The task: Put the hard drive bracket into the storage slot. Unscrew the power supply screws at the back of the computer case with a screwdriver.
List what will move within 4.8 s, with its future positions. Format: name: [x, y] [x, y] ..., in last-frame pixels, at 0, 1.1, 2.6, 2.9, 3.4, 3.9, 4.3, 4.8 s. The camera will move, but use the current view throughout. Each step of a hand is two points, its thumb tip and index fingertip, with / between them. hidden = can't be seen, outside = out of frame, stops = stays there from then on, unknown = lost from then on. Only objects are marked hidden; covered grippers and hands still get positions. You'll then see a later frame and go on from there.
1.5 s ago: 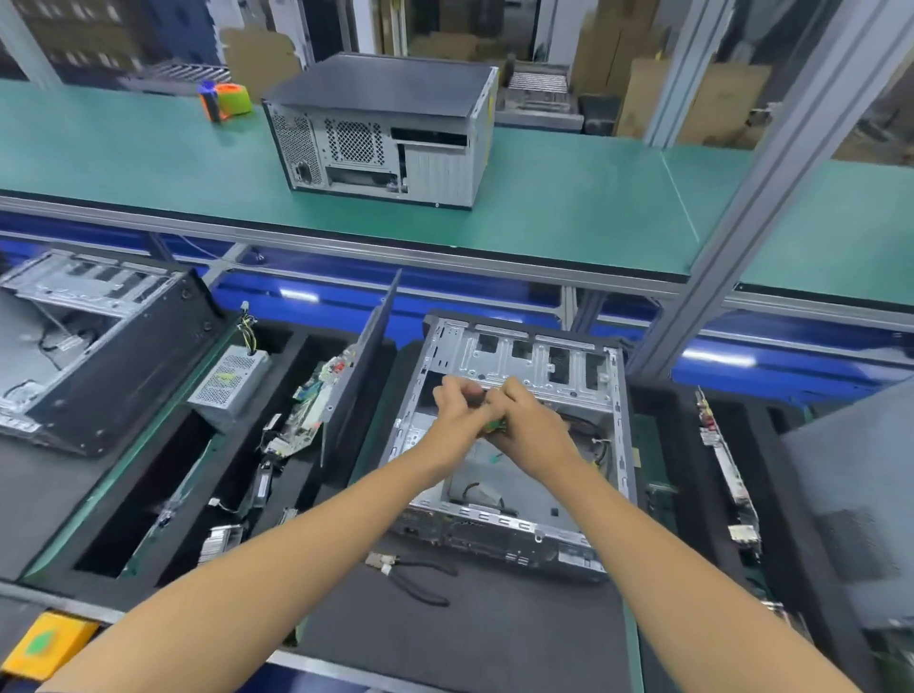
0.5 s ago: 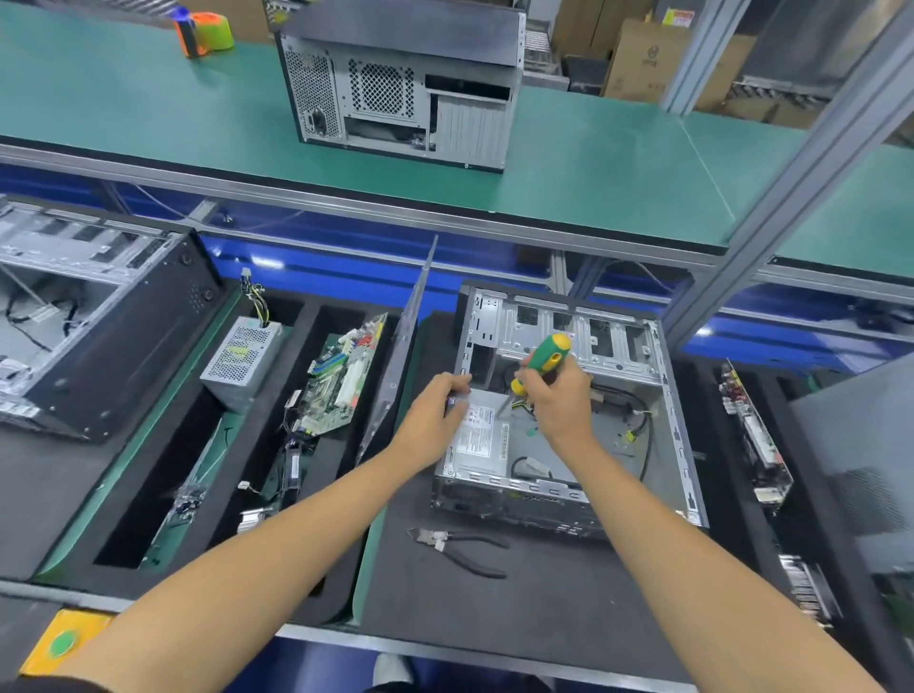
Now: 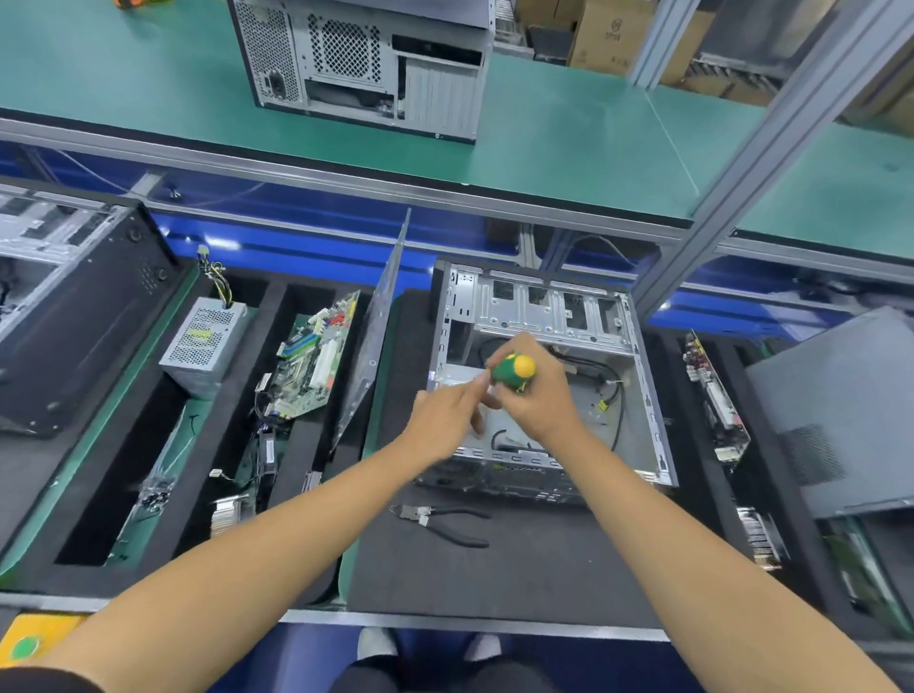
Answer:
green and yellow screwdriver: [510, 373] [467, 530] [482, 555] [478, 551] [474, 550] [476, 549] [475, 549] [483, 550]
left hand: [485, 370]/[496, 417] [477, 526]/[476, 477] [494, 522]/[471, 513] [502, 539]/[482, 530] [484, 523]/[489, 514] [503, 537]/[470, 548] [471, 520]/[494, 540] [475, 518]/[499, 544]
right hand: [500, 383]/[493, 366] [513, 470]/[479, 403] [516, 469]/[480, 405] [515, 469]/[481, 405] [517, 469]/[479, 406] [515, 470]/[478, 409] [512, 468]/[478, 407] [498, 466]/[477, 401]

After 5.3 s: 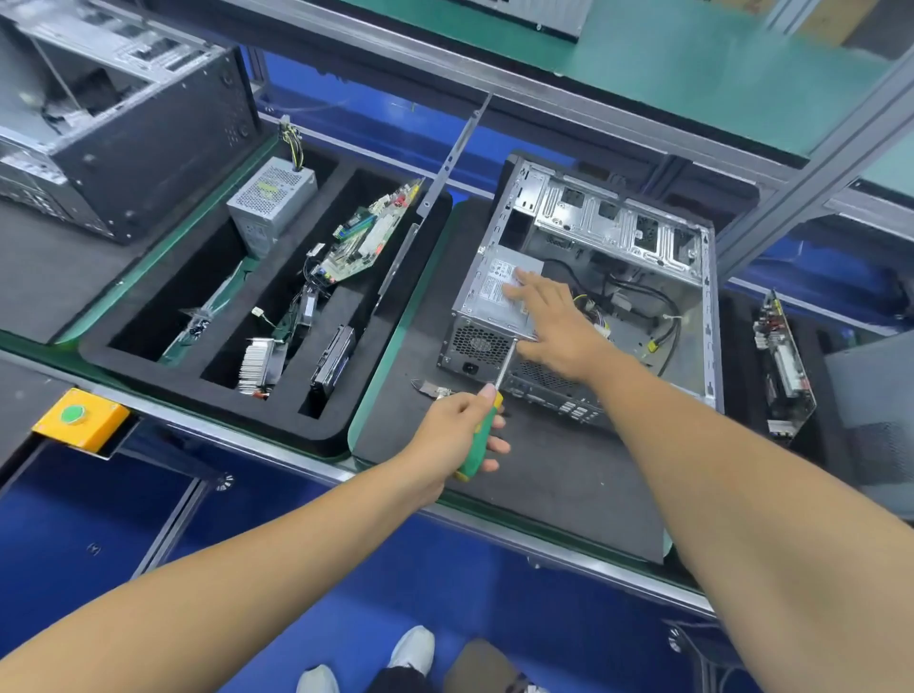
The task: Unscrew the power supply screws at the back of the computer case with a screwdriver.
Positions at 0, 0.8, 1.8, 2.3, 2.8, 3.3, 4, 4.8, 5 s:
green and yellow screwdriver: [488, 414] [488, 411] [492, 412] [491, 412] [489, 414] [487, 417] [494, 422] [382, 379] [380, 380]
left hand: [493, 385]/[499, 413] [520, 397]/[489, 399] [522, 392]/[489, 391] [521, 389]/[493, 397] [523, 389]/[496, 389] [523, 351]/[509, 361] [515, 337]/[517, 352] [425, 343]/[414, 350] [428, 350]/[415, 347]

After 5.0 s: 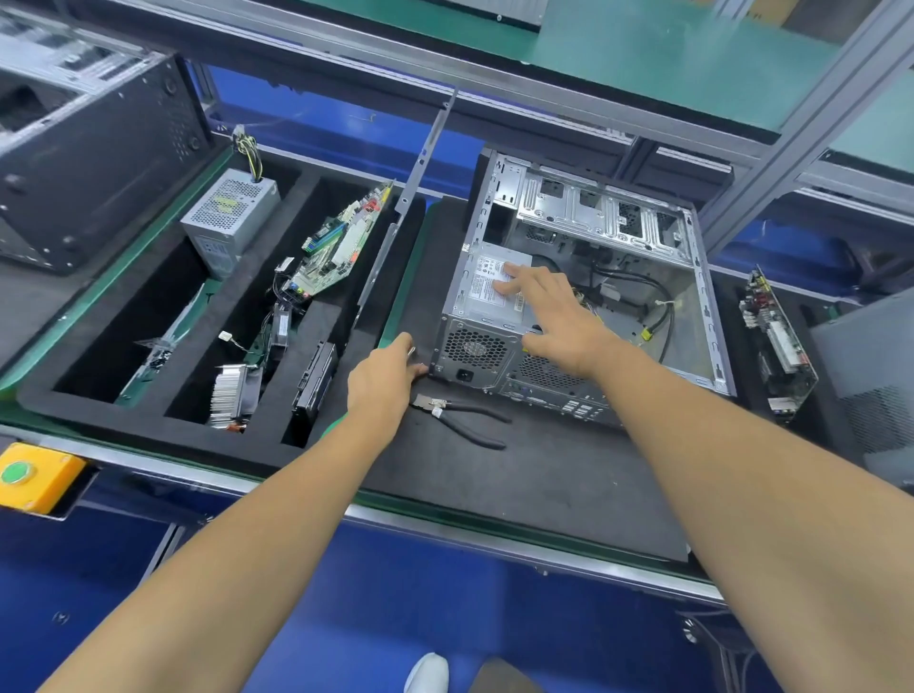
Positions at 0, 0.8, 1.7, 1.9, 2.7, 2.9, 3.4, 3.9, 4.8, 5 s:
green and yellow screwdriver: [368, 397] [424, 398] [434, 410] [437, 412] [427, 410] [434, 413] [445, 412] [432, 407] [443, 408] [436, 405]
left hand: [418, 361]/[404, 358] [444, 353]/[449, 346] [455, 340]/[461, 338] [458, 343]/[461, 340] [453, 337]/[457, 336] [456, 339]/[460, 343] [478, 385]/[459, 358] [469, 365]/[463, 340] [450, 370]/[461, 382] [443, 361]/[454, 377]

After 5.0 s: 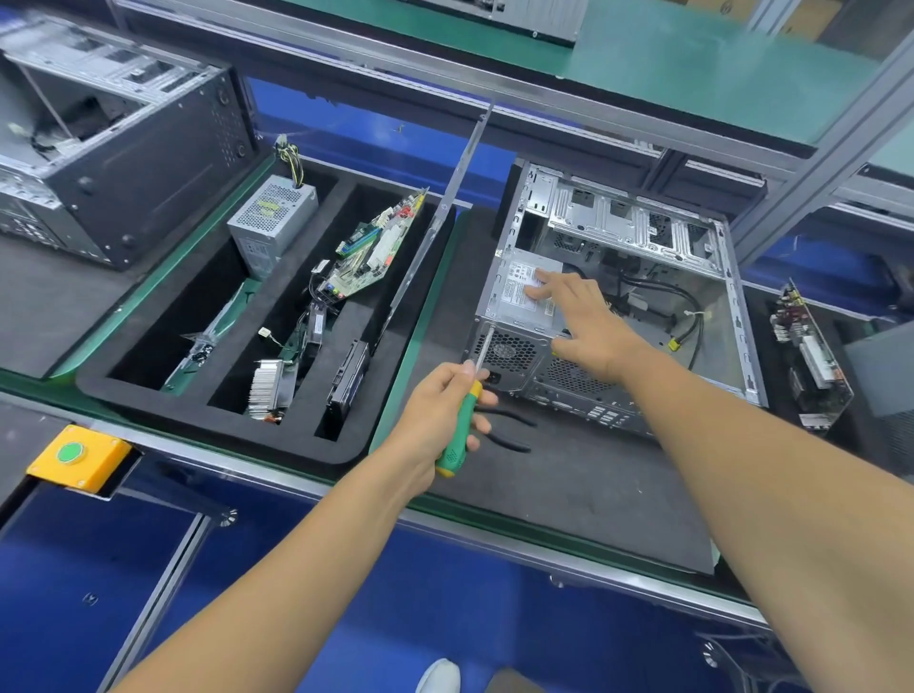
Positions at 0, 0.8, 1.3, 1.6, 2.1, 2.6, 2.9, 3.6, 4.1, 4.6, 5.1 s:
left hand: [476, 360]/[484, 377] [503, 375]/[475, 387] [498, 368]/[461, 383] [463, 355]/[487, 387] [465, 357]/[491, 383] [466, 363]/[483, 375] [492, 359]/[479, 372] [487, 339]/[500, 353] [483, 331]/[483, 341] [486, 325]/[497, 339] [473, 328]/[473, 341]

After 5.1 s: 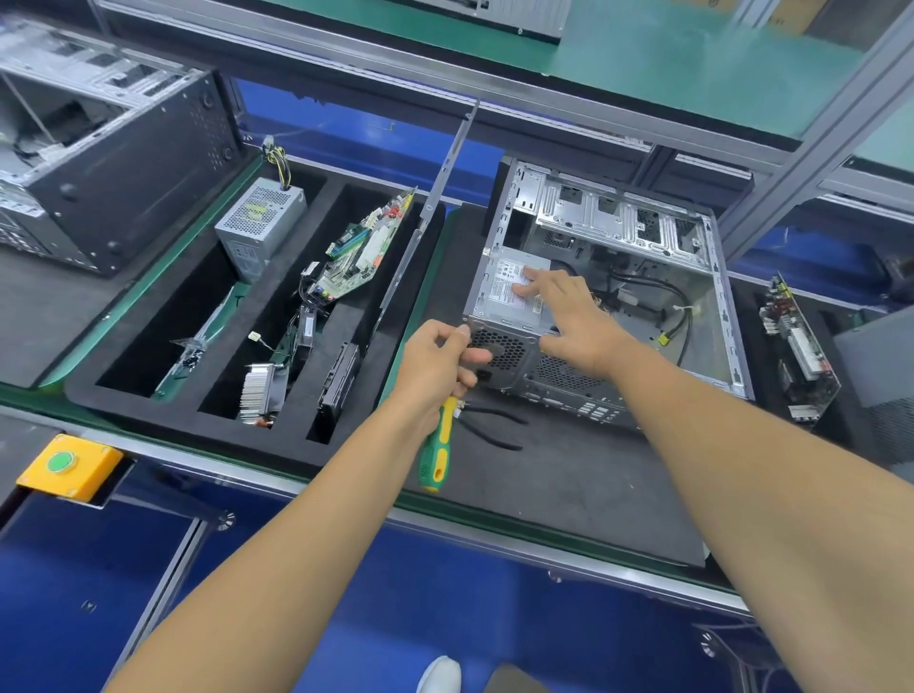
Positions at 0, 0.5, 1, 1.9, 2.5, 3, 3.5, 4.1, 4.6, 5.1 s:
green and yellow screwdriver: [444, 416] hidden hidden [424, 404] [438, 427] stops
small silver screw: [466, 330] hidden hidden hidden [426, 358] stops
left hand: [462, 328]/[462, 342] [428, 349]/[427, 359] [438, 343]/[418, 353] [433, 372]/[436, 388] [448, 396]/[450, 411] [446, 394]/[451, 402] [447, 391]/[452, 399] [446, 429]/[442, 410] [457, 420]/[442, 413] [451, 409]/[445, 435]

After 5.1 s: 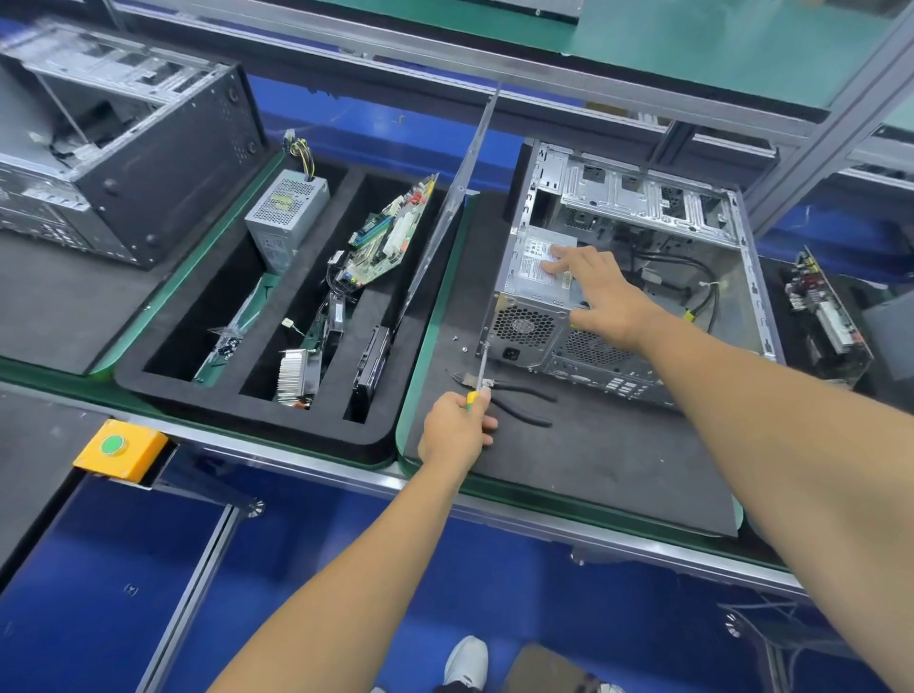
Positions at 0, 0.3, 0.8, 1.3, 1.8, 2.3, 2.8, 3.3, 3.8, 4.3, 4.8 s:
left hand: [482, 387]/[476, 413] [490, 397]/[459, 404] [492, 384]/[464, 402] [486, 382]/[461, 402] [473, 376]/[472, 404] [469, 373]/[471, 392] [475, 376]/[478, 407] [475, 378]/[470, 404] [472, 378]/[473, 392] [479, 361]/[484, 373] [486, 347]/[481, 355]

